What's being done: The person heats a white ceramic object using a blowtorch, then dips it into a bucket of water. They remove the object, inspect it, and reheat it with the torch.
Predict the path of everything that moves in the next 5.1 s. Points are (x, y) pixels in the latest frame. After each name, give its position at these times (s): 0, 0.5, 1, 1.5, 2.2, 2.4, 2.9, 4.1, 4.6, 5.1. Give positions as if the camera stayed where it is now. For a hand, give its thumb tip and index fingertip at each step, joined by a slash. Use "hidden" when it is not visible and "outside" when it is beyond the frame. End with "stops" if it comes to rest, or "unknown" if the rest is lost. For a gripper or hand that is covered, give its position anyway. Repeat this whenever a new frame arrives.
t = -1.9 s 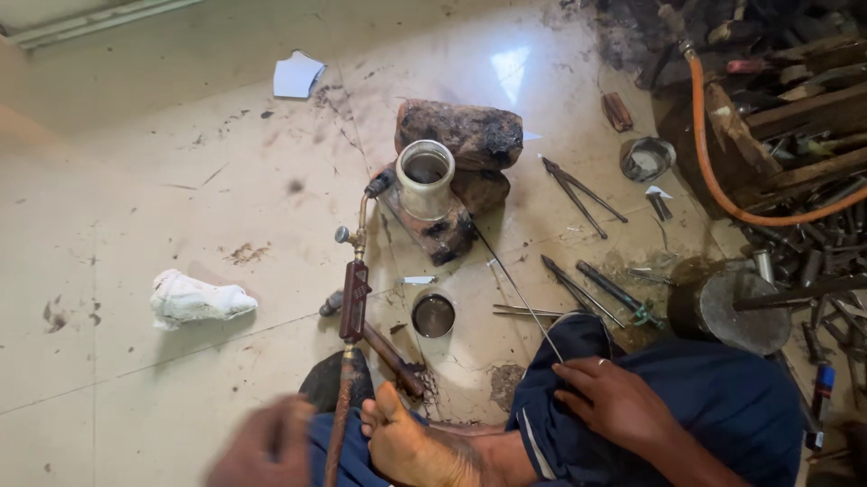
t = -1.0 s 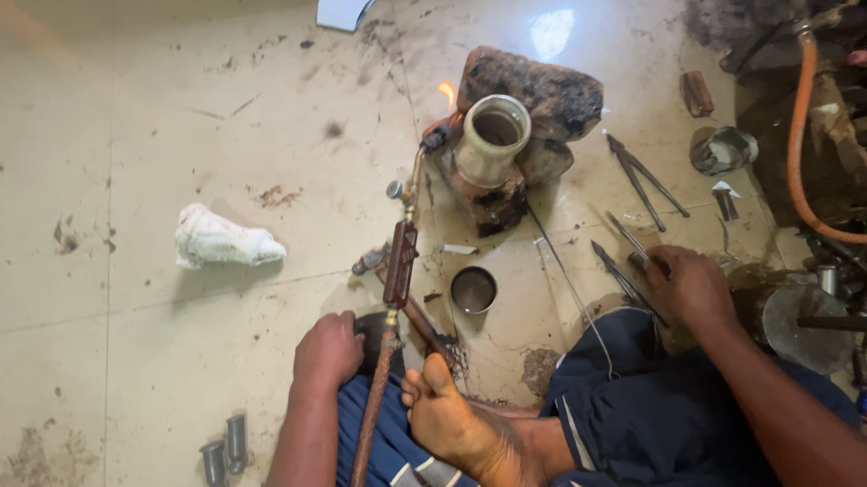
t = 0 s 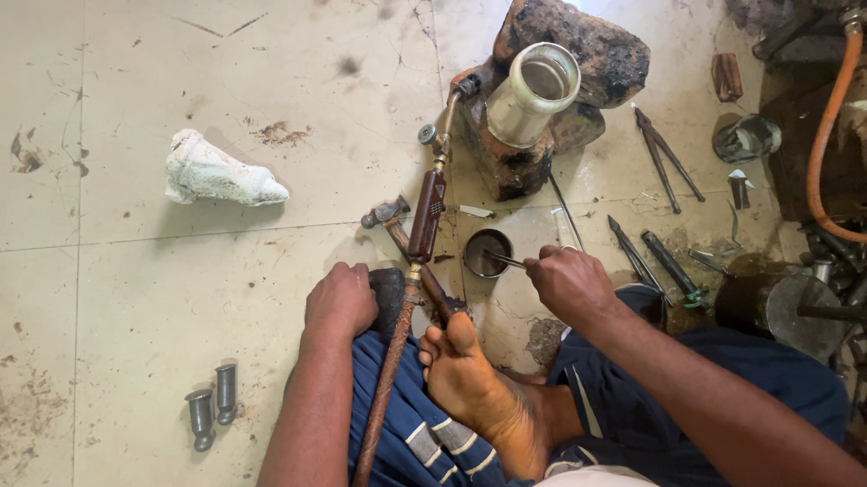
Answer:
long metal tweezers: (509, 261) (509, 259) (508, 260) (503, 264) (548, 247) (538, 262) (607, 146) (561, 100) (561, 92) (546, 97)
right hand: (531, 267)/(533, 269) (531, 265)/(533, 270) (530, 268)/(536, 275) (528, 273)/(525, 273) (565, 281)/(567, 265) (555, 297)/(552, 270) (645, 188)/(644, 166) (606, 111)/(586, 101) (619, 100)/(594, 93) (605, 108)/(579, 94)

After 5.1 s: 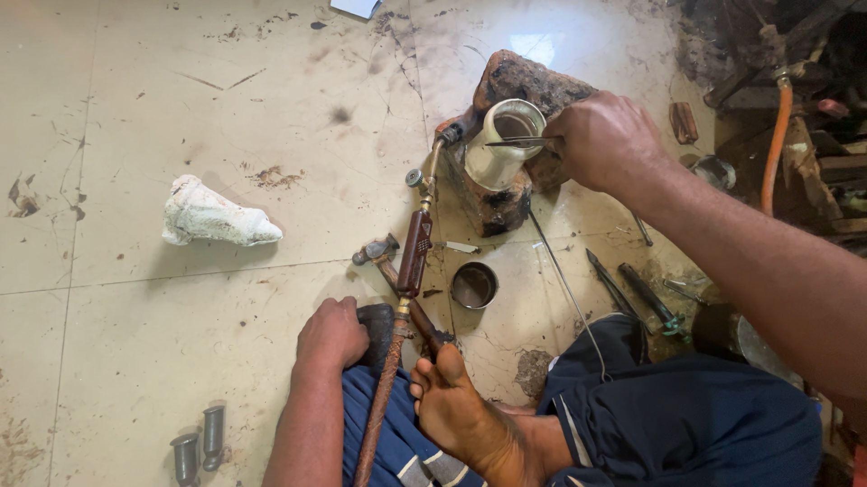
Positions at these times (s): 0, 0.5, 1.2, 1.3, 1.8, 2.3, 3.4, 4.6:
silvery white cylindrical vessel body: (496, 157) (503, 152) (511, 138) (520, 136) (537, 94) (461, 71) (51, 351) outside
silvery white ring collar: (515, 129) (533, 125) (553, 119) (564, 115) (590, 62) (518, 24) (54, 288) outside
long metal tweezers: (522, 142) (547, 122) (580, 114) (586, 110) (628, 54) (568, 10) (33, 320) outside
left hand: (358, 328)/(351, 310) (357, 330)/(350, 311) (330, 307)/(316, 299) (290, 329)/(276, 319) outside outside outside outside
right hand: (573, 152)/(550, 140) (581, 130)/(579, 120) (624, 128)/(619, 129) (635, 125)/(630, 126) (686, 67)/(680, 63) (644, 23)/(634, 20) (118, 299)/(136, 285) outside

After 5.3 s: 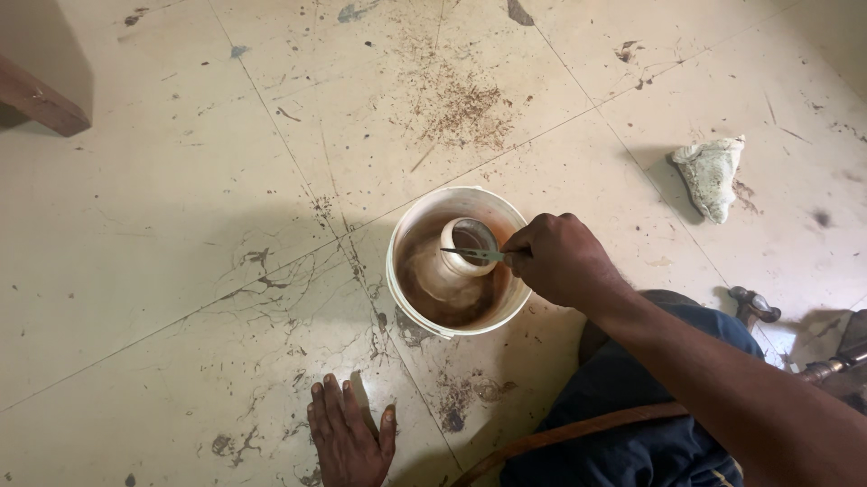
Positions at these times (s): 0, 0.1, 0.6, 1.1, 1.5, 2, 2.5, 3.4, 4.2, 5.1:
silvery white cylindrical vessel body: (450, 269) (450, 271) (446, 268) (461, 278) (472, 282) (442, 273) (439, 266) (421, 241) (531, 280) (531, 282)
silvery white ring collar: (469, 246) (468, 247) (468, 246) (497, 250) (519, 248) (493, 256) (496, 260) (477, 247) (594, 311) (590, 314)
long metal tweezers: (481, 253) (478, 253) (480, 253) (514, 257) (558, 259) (611, 293) (857, 334) hidden (673, 340) (659, 336)
left hand: (388, 408)/(343, 380) (387, 407)/(342, 379) (386, 407)/(342, 378) (366, 344)/(335, 322) (440, 297)/(407, 273) (416, 296)/(396, 269) (415, 290)/(393, 262) (396, 246)/(382, 228) (505, 279)/(479, 252) (505, 280)/(480, 253)
right hand: (511, 261)/(507, 253) (508, 260)/(504, 253) (512, 260)/(508, 252) (553, 264)/(545, 262) (608, 273)/(598, 274) (697, 330)/(674, 314) (839, 376)/(822, 372) (863, 406)/(803, 385) (715, 403)/(701, 349) (715, 415)/(696, 346)

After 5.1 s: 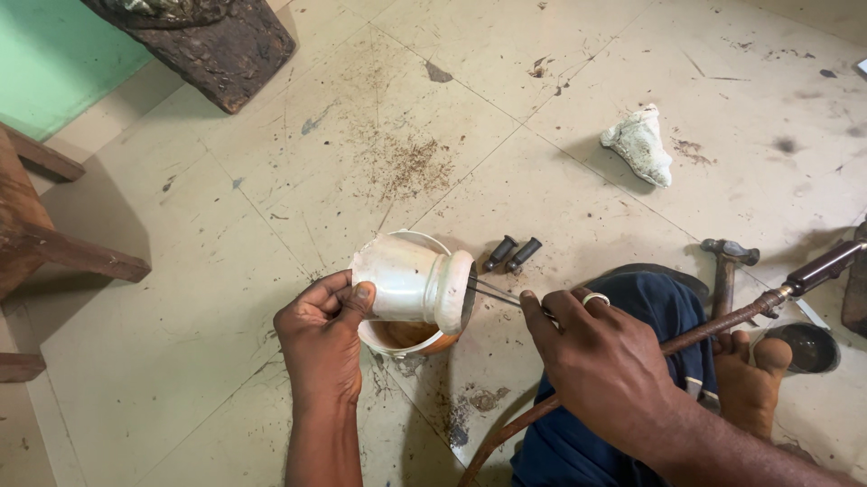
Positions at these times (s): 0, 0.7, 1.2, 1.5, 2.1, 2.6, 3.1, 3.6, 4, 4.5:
silvery white cylindrical vessel body: (400, 281) (387, 282) (410, 288) (415, 273) (408, 283) (392, 259) (332, 266) (324, 260) (389, 227) outside
silvery white ring collar: (457, 292) (442, 292) (428, 307) (424, 309) (415, 315) (402, 286) (384, 265) (381, 263) (424, 261) outside
long metal tweezers: (499, 294) (494, 298) (620, 320) (642, 327) (715, 344) (769, 330) (834, 307) outside outside outside
left hand: (369, 285)/(357, 271) (356, 284)/(347, 272) (399, 285)/(394, 278) (417, 283)/(419, 284) (385, 297)/(402, 281) (384, 301)/(390, 286) (305, 277)/(296, 270) (294, 277)/(284, 266) (362, 271)/(375, 248) (815, 283)/(812, 255)
right hand: (561, 344)/(527, 293) (560, 349)/(532, 304) (665, 374)/(657, 342) (689, 380)/(689, 355) (729, 365)/(746, 351) (829, 351)/(792, 342) (801, 323)/(746, 321) (800, 323)/(753, 310) outside outside

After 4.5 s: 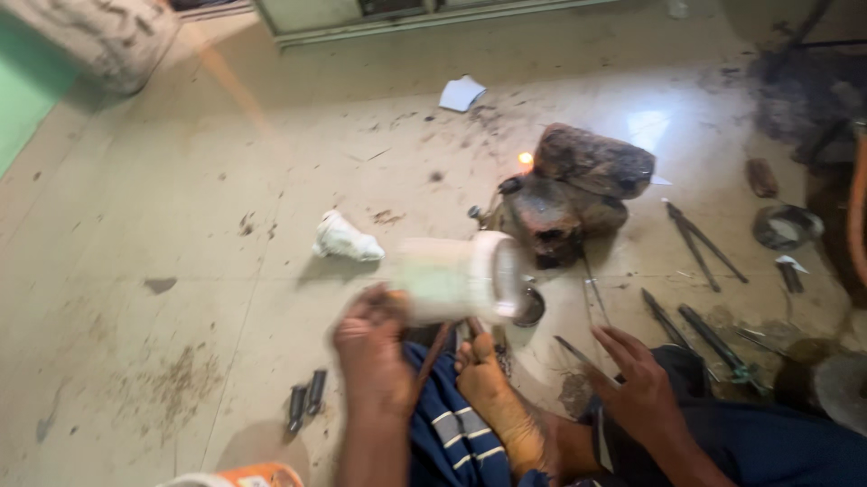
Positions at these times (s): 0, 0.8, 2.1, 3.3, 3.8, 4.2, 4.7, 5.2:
silvery white cylindrical vessel body: (439, 280) (647, 316) (645, 427) (659, 484) (657, 486) (659, 485) (649, 453) (628, 450)
silvery white ring collar: (497, 277) (654, 266) (670, 374) (674, 429) (672, 434) (672, 434) (670, 400) (630, 392)
long metal tweezers: (583, 357) (615, 345) stops
left hand: (397, 310)/(387, 292) (588, 335)/(581, 325) (662, 424)/(646, 390) (684, 459)/(657, 459) (682, 460)/(661, 457) (683, 463)/(662, 456) (665, 436)/(653, 392) (623, 431)/(621, 384)
right hand: (587, 368)/(595, 327) (631, 336)/(655, 293) (738, 380)/(665, 337) (696, 428)/(661, 402) (707, 432)/(658, 409) (702, 430)/(657, 407) (730, 370)/(663, 355) (693, 364)/(645, 347)

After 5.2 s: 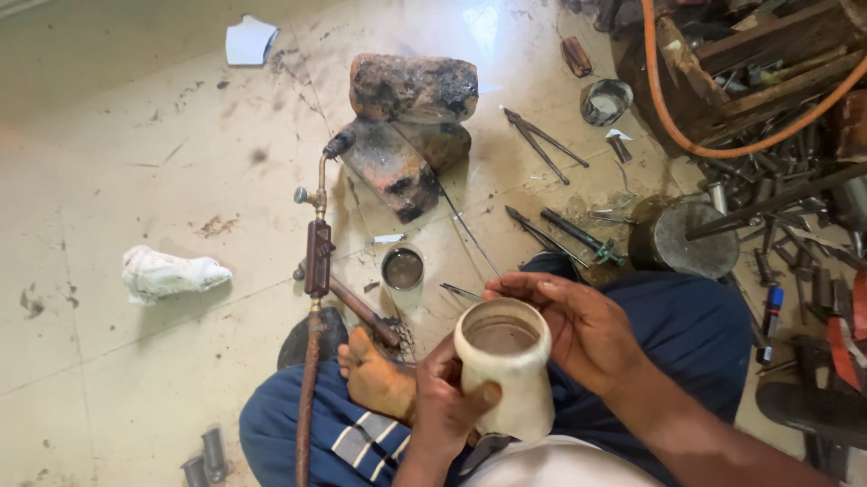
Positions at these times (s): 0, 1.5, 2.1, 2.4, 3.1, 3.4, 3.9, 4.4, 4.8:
silvery white cylindrical vessel body: (515, 396) (503, 265) (490, 303) (478, 317) (466, 338) (462, 356) (480, 341) (391, 360) (384, 351)
silvery white ring collar: (503, 337) (495, 220) (495, 259) (488, 275) (474, 312) (482, 331) (530, 277) (468, 216) (472, 185)
left hand: (502, 386)/(495, 327) (507, 219)/(475, 212) (505, 304)/(466, 228) (513, 319)/(465, 256) (507, 343)/(440, 289) (503, 364)/(454, 305) (502, 381)/(464, 289) (435, 385)/(341, 295) (428, 383)/(326, 303)
right hand: (549, 284)/(505, 283) (507, 209)/(496, 201) (522, 293)/(529, 208) (523, 338)/(528, 245) (567, 272)/(553, 245) (515, 350)/(495, 269) (511, 320)/(481, 245) (452, 244)/(434, 186) (445, 209)/(449, 155)

